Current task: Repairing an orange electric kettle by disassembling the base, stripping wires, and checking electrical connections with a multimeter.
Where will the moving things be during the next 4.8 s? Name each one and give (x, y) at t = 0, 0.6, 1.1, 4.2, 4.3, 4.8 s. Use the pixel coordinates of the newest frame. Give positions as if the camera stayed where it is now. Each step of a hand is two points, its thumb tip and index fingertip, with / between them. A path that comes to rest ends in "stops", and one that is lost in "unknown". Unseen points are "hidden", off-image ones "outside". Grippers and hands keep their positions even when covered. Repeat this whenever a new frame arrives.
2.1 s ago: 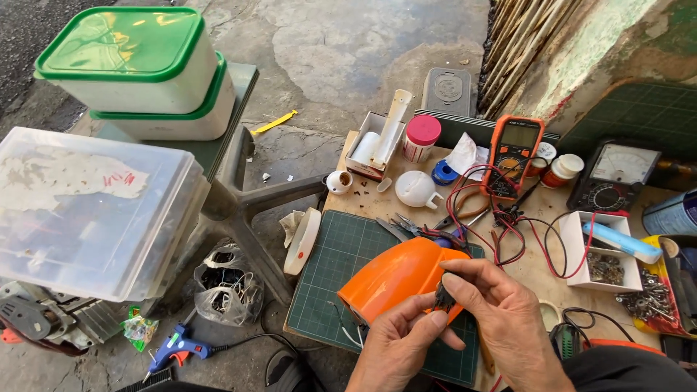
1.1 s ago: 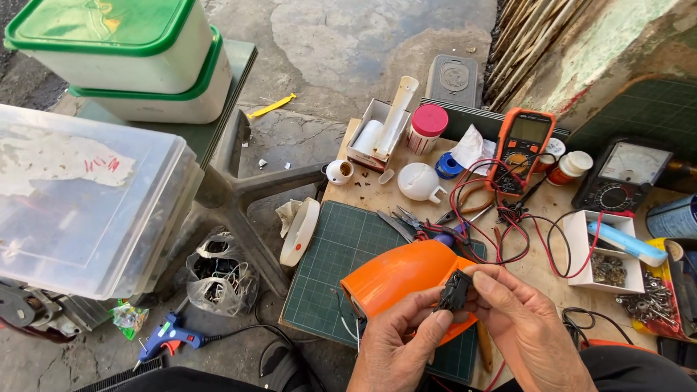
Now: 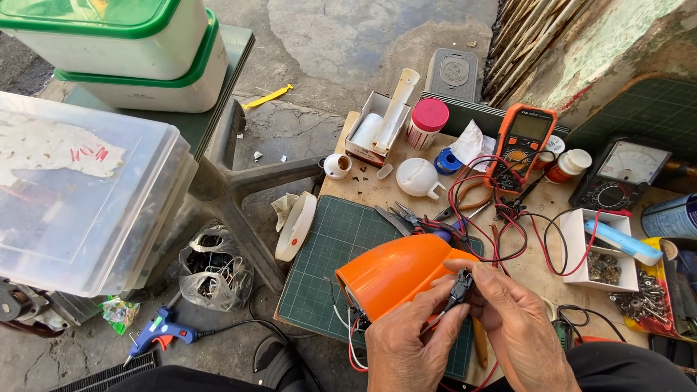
small black kettle switch with wires: (461, 287) (468, 296) (453, 290) (404, 238) (390, 234) (395, 226)
left hand: (464, 308)/(456, 277) (476, 326)/(471, 286) (450, 309)/(455, 284) (409, 244)/(411, 244) (396, 243)/(393, 251) (402, 233)/(397, 241)
right hand: (482, 267)/(448, 262) (482, 267)/(454, 271) (466, 275)/(443, 271) (539, 167)/(533, 176) (551, 187)/(545, 193) (495, 244)/(521, 268)

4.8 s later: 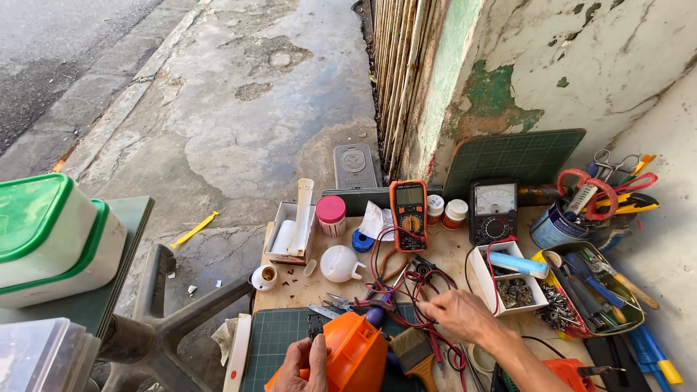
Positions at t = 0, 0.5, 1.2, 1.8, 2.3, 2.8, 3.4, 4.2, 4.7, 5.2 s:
small black kettle switch with wires: (315, 327) (304, 324) (304, 327) (302, 320) (296, 309) (301, 312) stops
black multimeter probe: hidden hidden hidden hidden (445, 277) (448, 284) (476, 244) (474, 230) (473, 219) (410, 303)
left hand: (320, 333)/(323, 341) (311, 330)/(308, 339) (312, 332)/(307, 343) (307, 326)/(310, 335) (301, 316)/(308, 329) (303, 319)/(312, 331) (304, 319)/(312, 328) (305, 322)/(314, 330) stops
right hand: (420, 306)/(446, 321) (405, 221)/(416, 227) (421, 220)/(412, 226) (420, 223)/(412, 226) (441, 309)/(439, 295) (453, 300)/(463, 287) (484, 267)/(483, 261) unknown

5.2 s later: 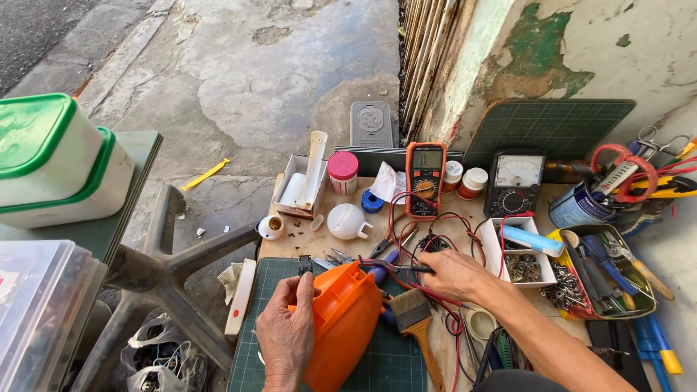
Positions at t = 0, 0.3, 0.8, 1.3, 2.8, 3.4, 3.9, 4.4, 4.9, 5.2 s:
small black kettle switch with wires: (305, 265) (303, 265) (311, 278) (286, 300) (323, 315) (323, 315) (322, 313) (325, 313) (290, 307) (289, 309)
red multimeter probe: (433, 298) (434, 295) (521, 231) (362, 330) (347, 297) (349, 298) (349, 302) (352, 302) (350, 319) (338, 321)
black multimeter probe: (414, 268) (441, 311) hidden hidden hidden hidden hidden hidden hidden hidden
left hand: (307, 276)/(315, 285) (307, 276)/(314, 284) (315, 295)/(326, 290) (291, 321)/(298, 311) (310, 337)/(336, 326) (308, 336)/(332, 328) (307, 335)/(329, 321) (310, 337)/(331, 314) (294, 325)/(295, 308) (292, 326)/(292, 312)
right hand: (428, 275)/(434, 280) (468, 311)/(451, 303) (561, 248)/(521, 228) (353, 313)/(356, 300) (329, 288)/(350, 319) (329, 291)/(348, 317) (331, 302)/(331, 310) (334, 300)/(329, 304) (338, 312)/(325, 294) (339, 326)/(320, 301)

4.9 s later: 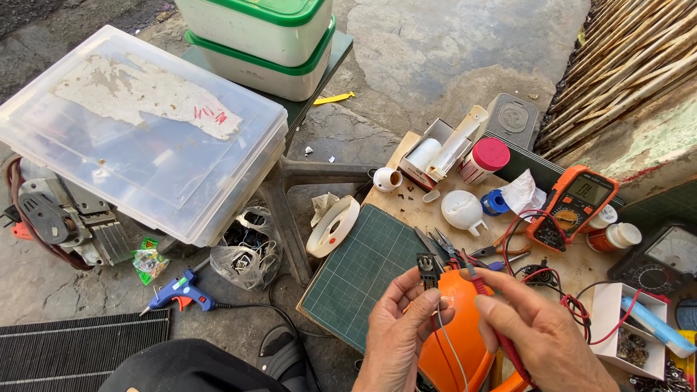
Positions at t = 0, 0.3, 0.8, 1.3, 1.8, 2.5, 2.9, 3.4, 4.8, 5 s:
small black kettle switch with wires: (427, 269) (424, 271) (423, 273) (424, 275) (422, 275) (417, 275) (420, 279) (402, 278) (401, 268) (401, 267)
red multimeter probe: (493, 314) (475, 307) (452, 304) (454, 305) (453, 304) (455, 302) (453, 305) (436, 319) (453, 302) (449, 306)
left hand: (436, 290)/(423, 272) (432, 289)/(417, 273) (433, 295)/(417, 276) (437, 300)/(418, 277) (435, 300)/(417, 277) (433, 296)/(427, 278) (423, 300)/(412, 270) (393, 269)/(410, 273) (395, 275)/(410, 258) (396, 274)/(408, 256)
right hand: (484, 300)/(462, 275) (475, 313)/(451, 278) (464, 320)/(438, 286) (464, 322)/(440, 290) (462, 320)/(439, 290) (465, 317)/(443, 285) (459, 317)/(439, 287) (442, 332)/(419, 298) (455, 318)/(440, 286) (453, 323)/(437, 293)

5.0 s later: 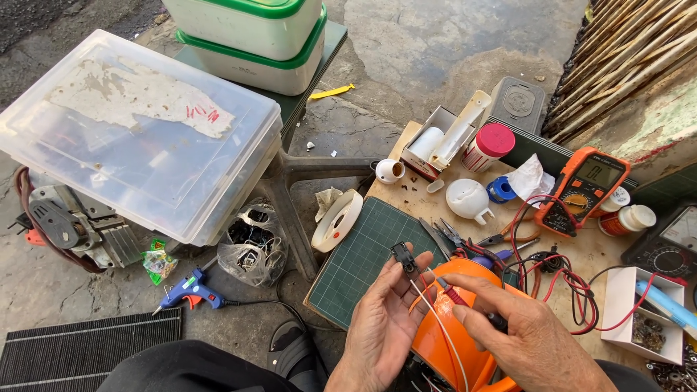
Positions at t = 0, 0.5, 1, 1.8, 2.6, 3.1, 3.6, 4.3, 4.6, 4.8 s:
small black kettle switch with wires: (404, 258) (416, 257) (422, 253) (425, 258) (427, 262) (421, 261) (425, 264) (428, 267) (425, 259) (424, 259)
left hand: (399, 266)/(411, 247) (413, 268)/(424, 256) (429, 279)/(427, 257) (426, 287)/(418, 263) (419, 287)/(419, 266) (427, 280)/(419, 267) (428, 285)/(423, 269) (428, 285)/(425, 270) (423, 279)/(420, 267) (422, 279)/(417, 267)

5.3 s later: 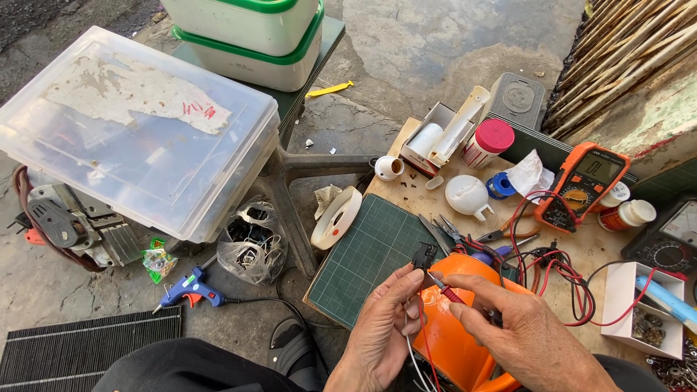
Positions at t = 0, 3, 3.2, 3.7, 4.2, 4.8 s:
small black kettle switch with wires: (424, 256) (414, 262) (412, 263) (428, 275) (445, 276) (428, 281)
red multimeter probe: (453, 296) (485, 300) (485, 298) (516, 301) (511, 308) (517, 333)
black multimeter probe: hidden hidden (507, 332) (517, 315) (530, 332) (510, 348)
left hand: (419, 272)/(415, 265) (432, 278)/(441, 275) (430, 279)/(436, 277) (446, 293)/(455, 296) (445, 295)/(468, 311) (441, 299)/(449, 288)
right hand: (455, 310)/(440, 280) (593, 391)/(581, 375) (516, 332)/(515, 321) (523, 310)/(513, 294) (532, 320)/(515, 316) (493, 329)/(494, 317)

